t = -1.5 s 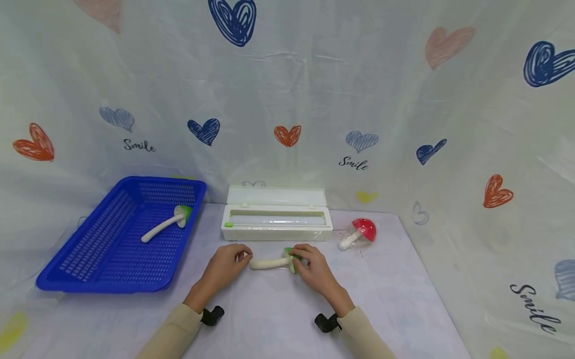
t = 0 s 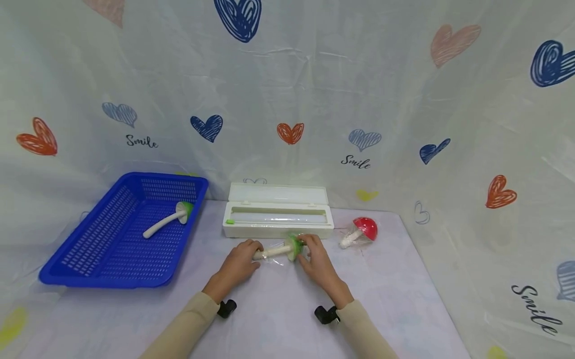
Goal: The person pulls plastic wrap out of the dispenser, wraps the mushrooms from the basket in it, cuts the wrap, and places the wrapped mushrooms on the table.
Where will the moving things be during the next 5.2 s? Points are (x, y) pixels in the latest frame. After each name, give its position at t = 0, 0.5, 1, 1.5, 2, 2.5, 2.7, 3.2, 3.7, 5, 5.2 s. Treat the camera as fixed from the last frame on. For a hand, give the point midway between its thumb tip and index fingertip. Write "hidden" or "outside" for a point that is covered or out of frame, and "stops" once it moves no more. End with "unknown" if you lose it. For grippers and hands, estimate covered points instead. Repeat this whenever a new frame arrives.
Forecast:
green-capped toy mushroom: (282, 250) (281, 244) (279, 237) (284, 229) (287, 221) (295, 214) (303, 211) (302, 230) (289, 250) (263, 252) (263, 252)
clear plastic wrap sheet: (279, 249) (278, 240) (276, 233) (280, 222) (283, 216) (292, 208) (302, 206) (302, 220) (285, 241) (255, 244) (255, 244)
left hand: (257, 260) (256, 255) (253, 245) (256, 233) (257, 228) (260, 224) (260, 223) (258, 239) (252, 255) (234, 223) (233, 224)
right hand: (294, 249) (297, 247) (291, 239) (296, 233) (299, 224) (307, 218) (310, 216) (304, 237) (293, 251) (266, 231) (252, 224)

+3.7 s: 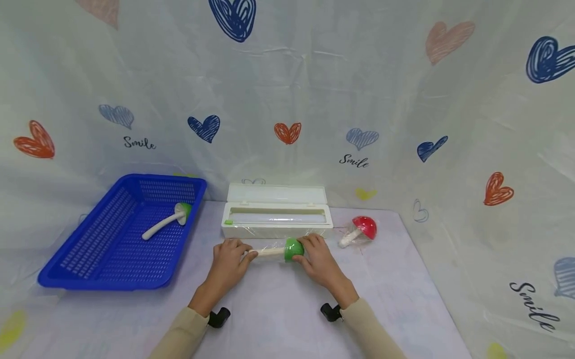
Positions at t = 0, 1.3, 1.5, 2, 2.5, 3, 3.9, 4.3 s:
green-capped toy mushroom: (281, 251) (252, 253) stops
green sliding cutter: (228, 221) (228, 221) (228, 221) (229, 221) (228, 220) (230, 220) (242, 222) (249, 222)
clear plastic wrap sheet: (276, 243) (246, 246) stops
left hand: (251, 256) (232, 224) stops
right hand: (292, 251) (264, 231) (250, 224) (228, 222) (225, 224) (227, 224) (237, 223) (243, 224)

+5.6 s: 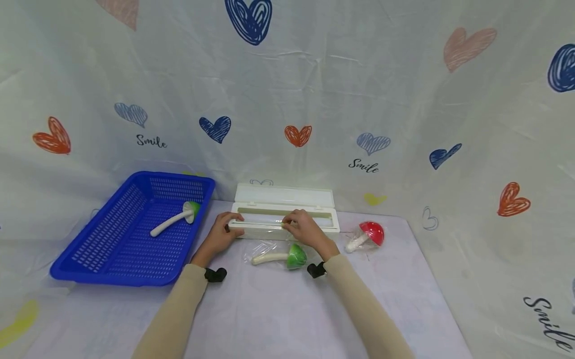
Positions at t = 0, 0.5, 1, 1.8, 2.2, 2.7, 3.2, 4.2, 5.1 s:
green-capped toy mushroom: (282, 257) (282, 257) (282, 257) (282, 257) (282, 257) (282, 257) (282, 257) (285, 270) (288, 280)
green sliding cutter: (285, 222) (291, 223) (311, 224) (326, 225) (336, 225) stops
clear plastic wrap sheet: (278, 248) (278, 248) (278, 248) (278, 248) (278, 248) (278, 248) (278, 248) (281, 264) (300, 272)
left hand: (238, 228) (238, 227) (238, 227) (239, 227) (239, 227) (231, 217) (230, 218) (266, 265) (264, 284)
right hand: (279, 228) (285, 228) (306, 228) (323, 229) (331, 229) (325, 230) (298, 269) (282, 274) (301, 256)

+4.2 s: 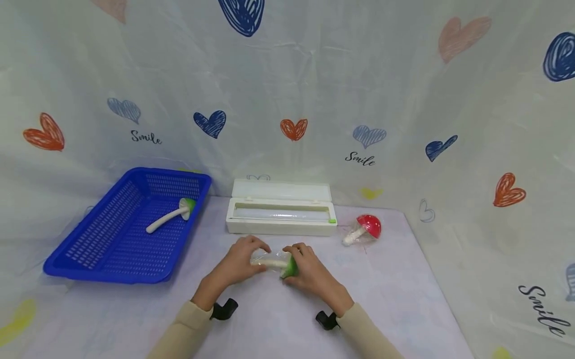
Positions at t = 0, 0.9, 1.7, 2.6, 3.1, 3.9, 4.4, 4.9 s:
green-capped toy mushroom: (279, 264) (282, 274) (277, 272) (278, 294) (274, 299) (280, 269) (277, 261) (277, 257)
clear plastic wrap sheet: (276, 258) (295, 267) (298, 263) (290, 287) (290, 286) (283, 267) (278, 261) (278, 257)
left hand: (263, 260) (262, 278) (259, 279) (258, 291) (254, 296) (264, 277) (255, 270) (254, 258)
right hand: (280, 269) (299, 250) (318, 247) (286, 270) (298, 253) (288, 273) (292, 260) (296, 256)

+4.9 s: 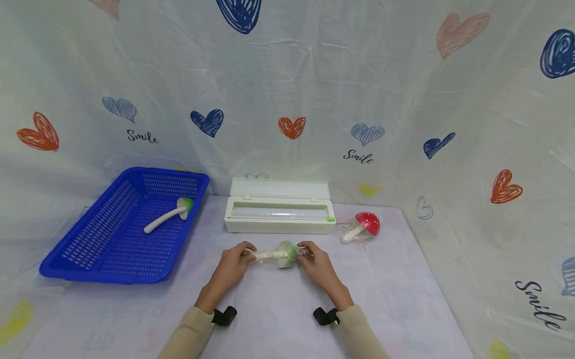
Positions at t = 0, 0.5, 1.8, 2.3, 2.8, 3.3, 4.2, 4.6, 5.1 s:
green-capped toy mushroom: (277, 255) (278, 253) (318, 253) (346, 252) (377, 252) (381, 255) (385, 258) stops
clear plastic wrap sheet: (277, 255) (276, 253) (318, 250) (346, 251) (377, 251) (381, 254) stops
left hand: (253, 257) (252, 255) (291, 261) (317, 260) (351, 267) (351, 267) (268, 219) (251, 222) (247, 218)
right hand: (295, 255) (296, 247) (335, 247) (366, 249) (401, 254) (407, 254) (327, 213) (307, 220) (306, 222)

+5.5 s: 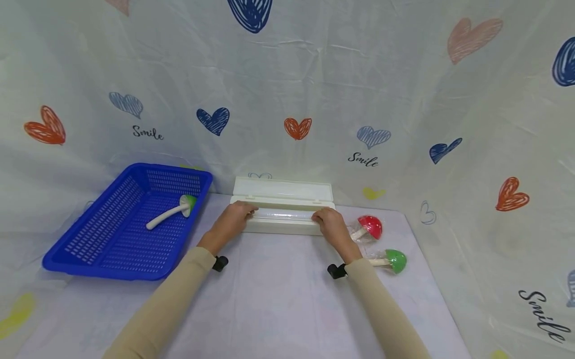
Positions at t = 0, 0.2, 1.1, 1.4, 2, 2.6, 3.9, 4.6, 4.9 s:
clear plastic wrap sheet: (285, 214) (283, 214) (287, 214) (288, 216) (287, 221) (286, 228) (289, 229) (282, 251) (282, 257)
left hand: (250, 213) (249, 212) (247, 214) (246, 218) (245, 227) (245, 238) (240, 238) (238, 284) (240, 282)
right hand: (310, 219) (312, 215) (315, 219) (317, 223) (318, 230) (319, 240) (327, 240) (316, 279) (313, 279)

